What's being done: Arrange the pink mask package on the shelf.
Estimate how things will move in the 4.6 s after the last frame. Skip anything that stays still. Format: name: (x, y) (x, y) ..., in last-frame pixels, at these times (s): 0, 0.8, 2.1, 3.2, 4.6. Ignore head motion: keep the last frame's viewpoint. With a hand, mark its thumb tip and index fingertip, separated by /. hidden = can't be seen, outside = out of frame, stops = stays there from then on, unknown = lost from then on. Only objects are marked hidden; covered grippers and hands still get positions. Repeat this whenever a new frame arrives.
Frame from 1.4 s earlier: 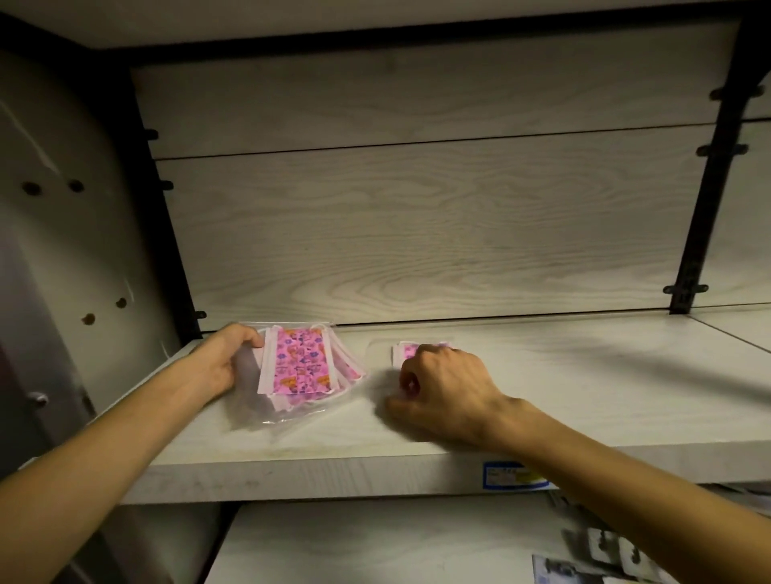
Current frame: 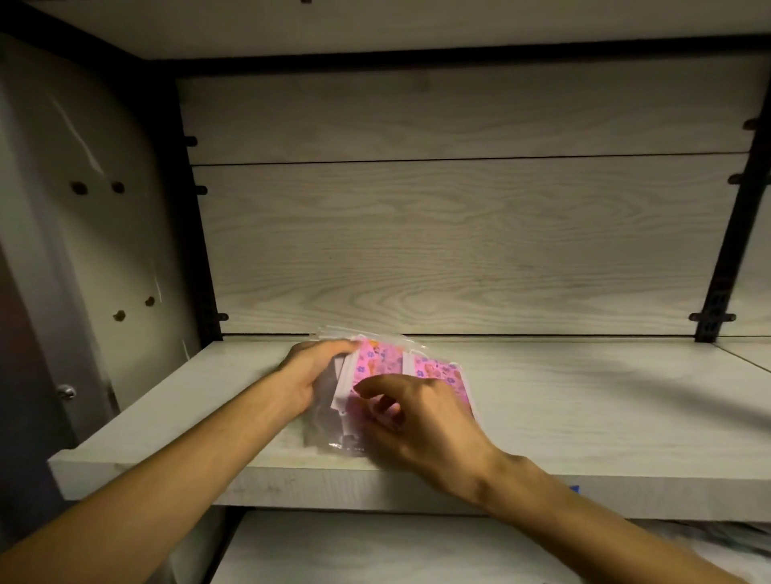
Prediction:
stack of pink mask packages: (388, 383) (388, 334) (429, 333) (448, 333) (422, 331)
left hand: (366, 350)/(361, 357) (361, 301)/(349, 301) (422, 326)/(417, 315) (410, 346)/(406, 330) (385, 339)/(380, 321)
right hand: (359, 410)/(352, 392) (379, 386)/(368, 374) (454, 365)/(430, 327) (496, 339)/(484, 329) (503, 368)/(493, 365)

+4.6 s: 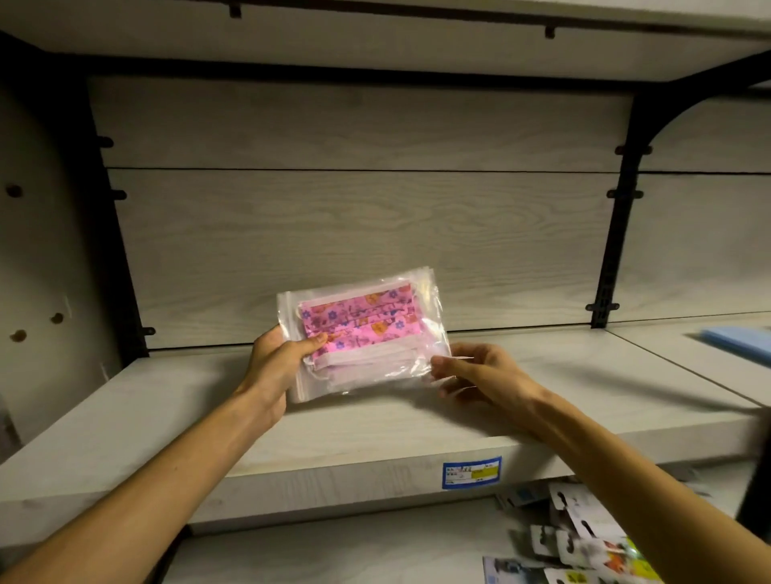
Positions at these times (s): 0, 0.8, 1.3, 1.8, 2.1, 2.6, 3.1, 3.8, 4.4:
stack of pink mask packages: (363, 332) (483, 364) (746, 472) outside outside outside outside (648, 376) (630, 372)
left hand: (328, 342)/(322, 325) (442, 371)/(426, 353) (688, 475)/(634, 434) outside outside outside (748, 415)/(751, 389) (650, 416)/(640, 395) (641, 397)/(587, 359)
right hand: (437, 361)/(429, 359) (590, 402)/(579, 384) outside outside outside outside outside (666, 404)/(673, 390) (645, 370)/(626, 367)

